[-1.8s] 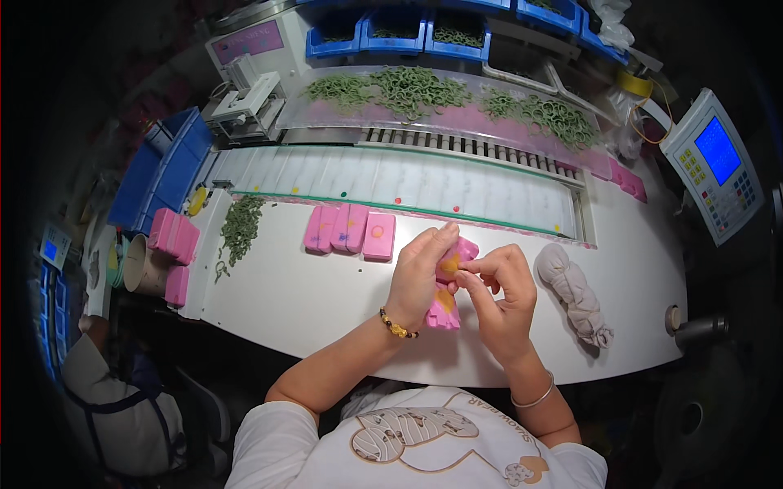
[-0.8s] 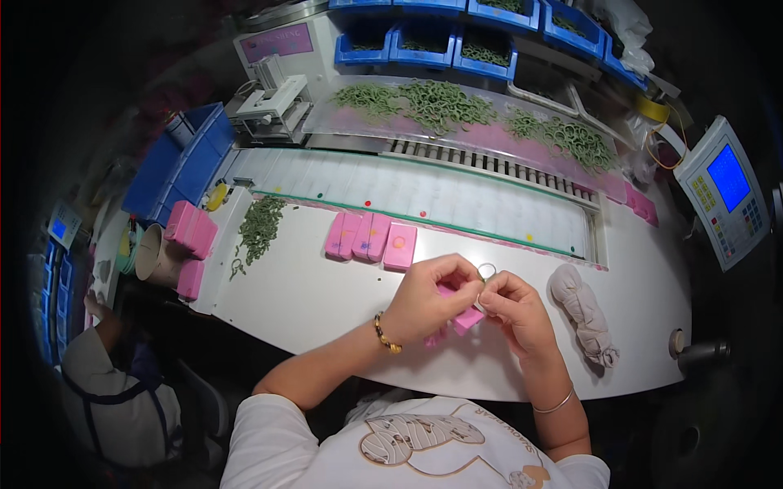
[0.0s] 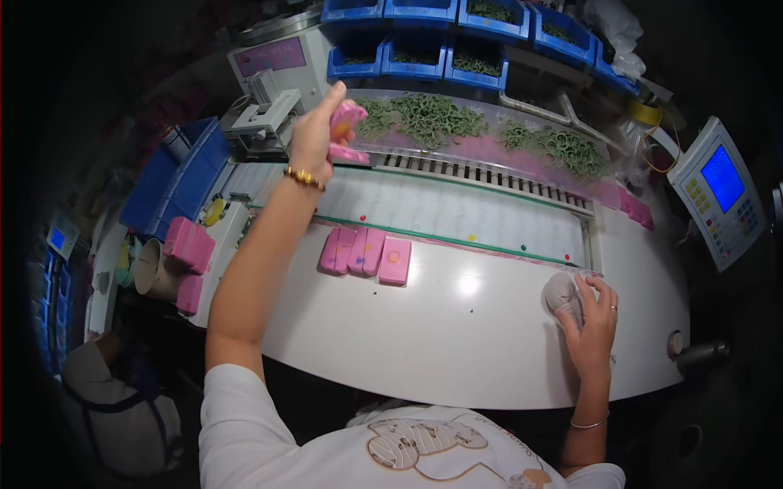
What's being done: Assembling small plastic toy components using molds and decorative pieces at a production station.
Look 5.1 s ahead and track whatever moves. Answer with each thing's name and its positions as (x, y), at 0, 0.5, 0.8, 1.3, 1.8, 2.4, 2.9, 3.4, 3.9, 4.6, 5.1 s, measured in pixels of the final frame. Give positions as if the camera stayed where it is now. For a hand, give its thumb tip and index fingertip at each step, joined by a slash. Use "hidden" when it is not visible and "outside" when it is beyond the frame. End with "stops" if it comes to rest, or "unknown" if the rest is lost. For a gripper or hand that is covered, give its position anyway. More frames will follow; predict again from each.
pink rubber mold: (346, 132) (468, 298) (479, 312) (450, 265) (514, 305) (419, 222) (334, 178) (292, 184) stops
pink rubber mold: (394, 260) (394, 260) (394, 260) (394, 260) (394, 260) (394, 260) (391, 262) (453, 274) (466, 269) (450, 305) (442, 290)
green wax ring: hidden hidden hidden hidden hidden hidden hidden hidden (479, 263) (448, 286) (456, 278)
white cloth powder bag: (570, 306) (572, 285) (521, 304) (549, 320) (565, 340) stops
left hand: (345, 90)/(355, 104) (460, 241)/(485, 262) (468, 255)/(496, 265) (451, 235)/(451, 241) (492, 303)/(483, 288) (423, 240)/(410, 219) (350, 186)/(335, 174) (463, 298)/(473, 252) (461, 294)/(451, 243) (454, 246)/(460, 267) (438, 240)/(439, 265)
right hand: (568, 311)/(578, 279) (575, 306)/(569, 263) (528, 329)/(503, 293) (551, 336)/(539, 306) (497, 309)/(504, 289) (465, 284)/(472, 256) (393, 287)/(399, 233) (449, 310)/(472, 248) (498, 270)/(500, 237) (453, 306)/(466, 265) (474, 294)/(484, 288)

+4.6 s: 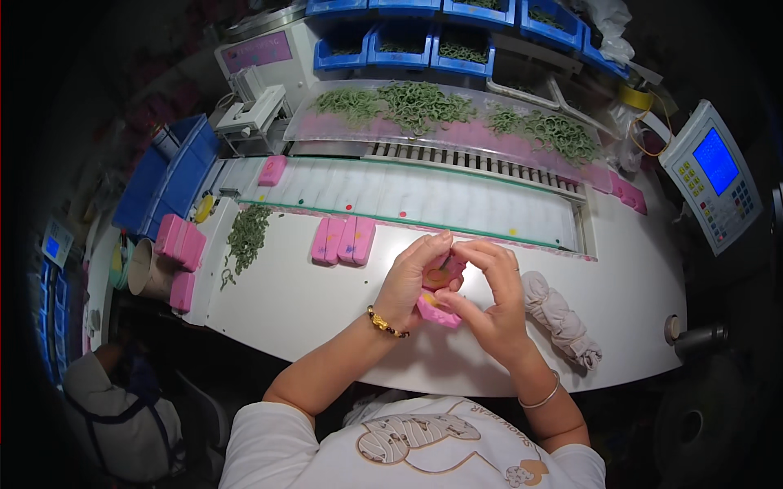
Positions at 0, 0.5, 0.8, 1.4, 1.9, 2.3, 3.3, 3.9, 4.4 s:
pink rubber mold: (440, 287) (433, 273) (432, 321) (406, 255) (340, 104) (379, 223) (423, 230) (466, 271) (389, 190)
green wax ring: (440, 271) (448, 263) (462, 265) hidden hidden hidden hidden hidden hidden
white cloth powder bag: (560, 319) (560, 319) (560, 319) (560, 319) (560, 319) (540, 304) (529, 293) (565, 325) (565, 325)
left hand: (445, 231)/(452, 252) (429, 226)/(431, 251) (456, 278)/(458, 282) (420, 211)/(419, 216) (345, 80)/(344, 83) (387, 164)/(386, 173) (416, 195)/(427, 207) (462, 284)/(453, 260) (387, 209)/(379, 189)
right hand: (446, 292)/(458, 249) (467, 279)/(477, 272) (470, 294)/(474, 291) (471, 289)/(469, 282) (513, 292)/(514, 277) (540, 325)/(540, 279) (537, 313)/(522, 283) (472, 283)/(478, 263) (462, 263)/(462, 240)

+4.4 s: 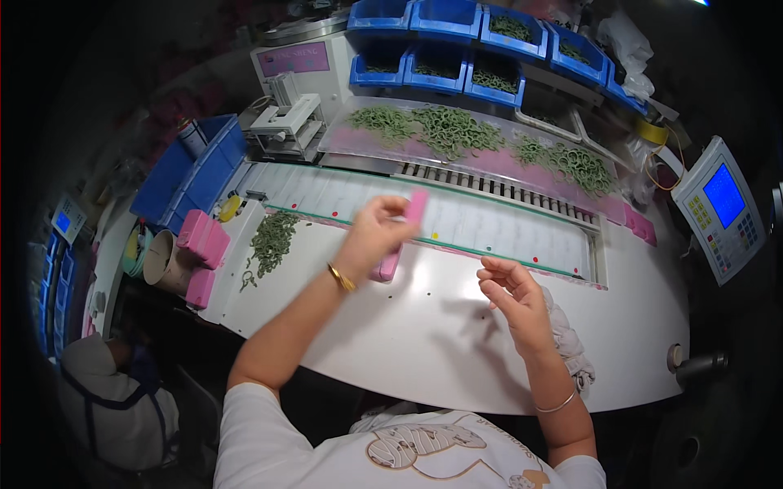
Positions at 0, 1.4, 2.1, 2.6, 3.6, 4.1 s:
pink rubber mold: (415, 210) hidden hidden (266, 171) stops
blue plastic bin: (379, 15) (381, 8) outside (361, 205) (359, 183) (360, 184)
left hand: (413, 228)/(405, 209) (369, 23)/(367, 31) (319, 24)/(330, 23) (303, 195)/(321, 204) (400, 138)/(394, 101) (397, 146)/(396, 127)
right hand: (483, 285)/(484, 263) (495, 323)/(500, 294) (496, 314)/(500, 283) (438, 194)/(418, 204) (404, 174)/(399, 188) (402, 176)/(401, 186)

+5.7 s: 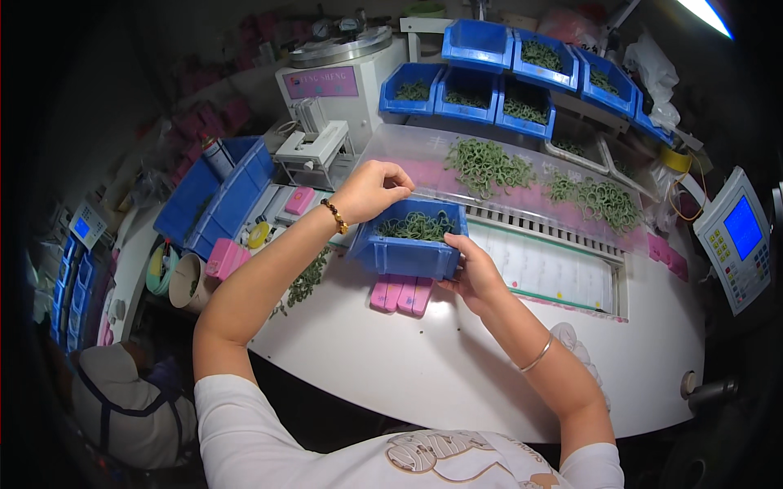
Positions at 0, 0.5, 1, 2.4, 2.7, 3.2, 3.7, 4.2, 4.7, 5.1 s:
blue plastic bin: (411, 240) (446, 317) (463, 365) (459, 363) (459, 364) (460, 365) (462, 363) (470, 362) stops
bunch of green wax rings: (416, 227) (447, 311) (472, 361) (478, 358) (480, 358) (472, 355) (480, 361) (477, 356) (493, 365) (496, 365)
left hand: (406, 192)/(408, 191) (441, 279)/(453, 270) (484, 343)/(487, 329) (469, 353)/(465, 344) (471, 352)/(468, 345) (459, 354)/(469, 339) (478, 353)/(482, 344) (470, 345)/(477, 334) (489, 351)/(496, 341) (491, 350)/(493, 341)
right hand: (446, 235)/(441, 240) (493, 332)/(486, 300) (503, 377)/(498, 344) (515, 366)/(519, 345) (510, 352)/(513, 335) (497, 344)/(503, 335) (503, 339)/(508, 328) (513, 344)/(515, 333) (518, 345)/(521, 336) (522, 349)/(525, 338)

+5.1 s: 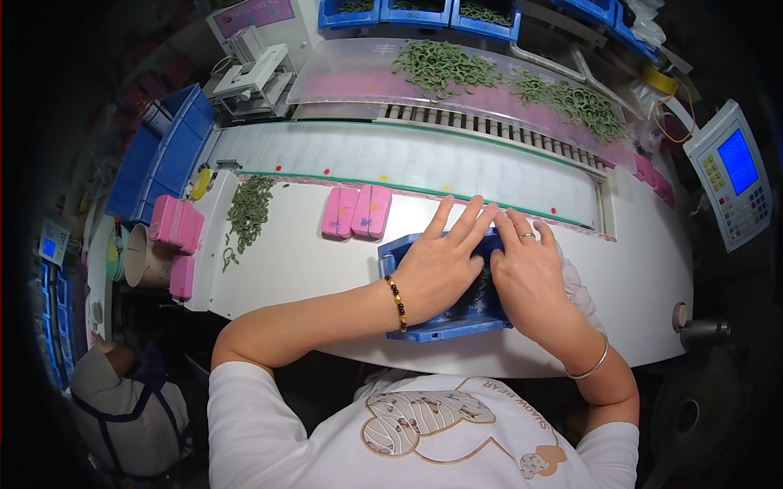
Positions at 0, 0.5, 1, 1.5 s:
bunch of green wax rings: (473, 290) (470, 288) (453, 284) (457, 283)
left hand: (466, 272)/(468, 262) (458, 284)/(461, 274) (450, 276)/(453, 265) (445, 271)/(456, 262)
right hand: (502, 270)/(504, 258) (506, 264)/(507, 254) (480, 287)/(478, 271) (485, 280)/(484, 270)

